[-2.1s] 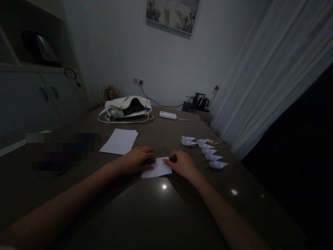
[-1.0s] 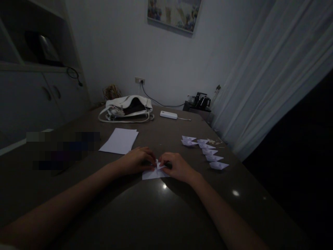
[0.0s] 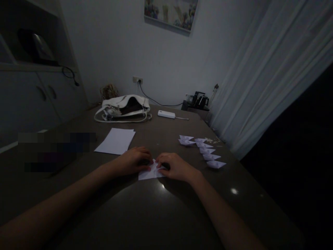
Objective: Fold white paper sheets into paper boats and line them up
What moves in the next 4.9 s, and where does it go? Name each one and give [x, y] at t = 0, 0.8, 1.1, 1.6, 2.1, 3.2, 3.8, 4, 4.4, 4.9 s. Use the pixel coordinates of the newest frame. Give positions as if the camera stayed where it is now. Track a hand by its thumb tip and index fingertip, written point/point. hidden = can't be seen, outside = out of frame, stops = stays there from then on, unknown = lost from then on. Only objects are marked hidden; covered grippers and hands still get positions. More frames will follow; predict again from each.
left hand: [151, 167]/[153, 165] [145, 161]/[151, 160] [149, 164]/[151, 162] [150, 166]/[156, 160] [150, 166]/[155, 161] [143, 165]/[156, 168] [142, 165]/[154, 169] [147, 167]/[154, 170] stops
right hand: [160, 171]/[157, 169] [160, 171]/[158, 168] [160, 170]/[157, 168] [160, 170]/[157, 168] [160, 171]/[157, 169] [160, 171]/[157, 170] [155, 158]/[157, 158] [154, 160]/[158, 157] [162, 166]/[164, 164] [167, 166]/[170, 165]

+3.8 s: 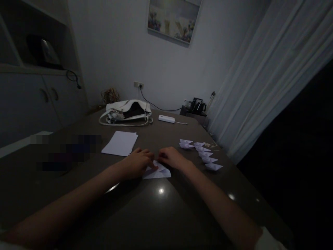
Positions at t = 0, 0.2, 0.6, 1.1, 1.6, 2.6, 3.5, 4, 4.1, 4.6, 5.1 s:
left hand: [147, 166]/[157, 171] [151, 168]/[157, 171] [155, 169]/[155, 171] [153, 168]/[157, 171] [154, 169]/[156, 170] [150, 168]/[159, 169] [157, 168]/[159, 168] [157, 171]/[157, 170] [157, 171]/[156, 170] [157, 170]/[157, 171] [155, 170]/[157, 170]
right hand: [158, 160]/[160, 160] [157, 162]/[160, 160] [164, 168]/[167, 166] [169, 168]/[172, 167] [160, 162]/[161, 161] [163, 171]/[159, 169] [163, 172]/[159, 165] [163, 172]/[158, 165] [163, 172]/[159, 166] [163, 172]/[158, 168] [159, 172]/[158, 169]

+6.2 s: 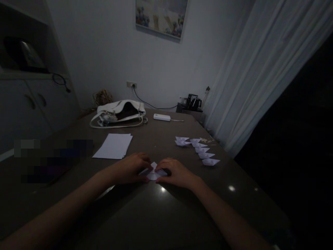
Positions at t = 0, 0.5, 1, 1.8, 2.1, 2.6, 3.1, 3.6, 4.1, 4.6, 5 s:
left hand: [148, 180]/[153, 172] [149, 178]/[152, 173] [148, 175]/[151, 175] [151, 171]/[148, 175] [151, 169]/[149, 171] [144, 170]/[148, 167] [141, 171]/[155, 172] [141, 171]/[154, 172] [153, 171]/[153, 172] [143, 173]/[137, 169] [144, 170]/[137, 170]
right hand: [156, 182]/[154, 172] [157, 181]/[155, 172] [156, 183]/[155, 172] [156, 173]/[156, 174] [155, 170]/[155, 170] [157, 169]/[157, 166] [165, 170]/[157, 168] [166, 173]/[153, 174] [175, 169]/[166, 174] [178, 170]/[166, 173] [175, 169]/[165, 172]

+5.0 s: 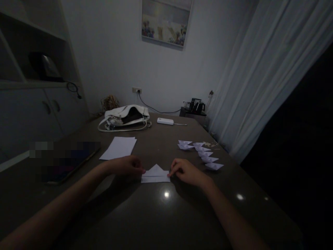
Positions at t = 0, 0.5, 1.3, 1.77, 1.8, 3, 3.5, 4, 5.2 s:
white folded paper sheet: [156, 175] [159, 177] [163, 166] [161, 163] [161, 163] [163, 166] [163, 169] [160, 172] [160, 171]
left hand: [147, 173]/[141, 173] [150, 176]/[150, 171] [159, 166]/[160, 164] [160, 169]/[161, 158] [160, 169]/[162, 157] [162, 170]/[163, 171] [163, 169]/[164, 174] [165, 168]/[164, 177] [164, 168]/[163, 178]
right hand: [177, 172]/[168, 176] [165, 175]/[164, 167] [167, 166]/[167, 155] [165, 170]/[163, 161] [166, 171]/[163, 161] [165, 165]/[164, 162] [167, 159]/[165, 161] [167, 158]/[162, 160] [167, 159]/[166, 162]

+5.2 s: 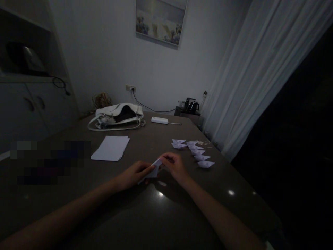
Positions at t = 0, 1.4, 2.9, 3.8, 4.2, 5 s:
white folded paper sheet: [152, 170] [159, 165] [162, 159] [160, 156] [159, 157] [155, 162]
left hand: [157, 167]/[155, 177] [157, 166]/[158, 178] [153, 163]/[153, 171] [149, 164]/[151, 168] [147, 164]/[150, 166] [149, 166]/[147, 171]
right hand: [160, 158]/[159, 161] [167, 152]/[166, 155] [172, 149]/[171, 152] [184, 142]/[185, 142] [163, 158]/[165, 146] [163, 158]/[164, 160]

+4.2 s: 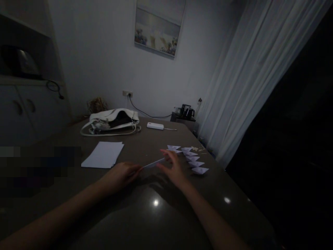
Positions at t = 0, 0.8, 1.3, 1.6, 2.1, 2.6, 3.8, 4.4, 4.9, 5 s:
white folded paper sheet: [153, 164] [149, 169] [150, 168] [149, 165] [146, 177] [155, 168] [160, 170] stops
left hand: [141, 171]/[144, 173] [143, 173]/[140, 178] [141, 173]/[145, 169] [136, 169]/[138, 168] [151, 177]/[154, 169] [159, 172]/[160, 164] [157, 174]/[159, 162] [158, 174]/[158, 164] [158, 172]/[158, 167] [157, 171]/[158, 166]
right hand: [157, 165]/[159, 152] [157, 164]/[158, 167] [157, 167]/[154, 167] [162, 164]/[158, 164] [153, 171]/[151, 170] [157, 167]/[159, 163] [162, 164]/[164, 159] [158, 170]/[164, 164] [158, 169]/[158, 167] [158, 168]/[157, 167]

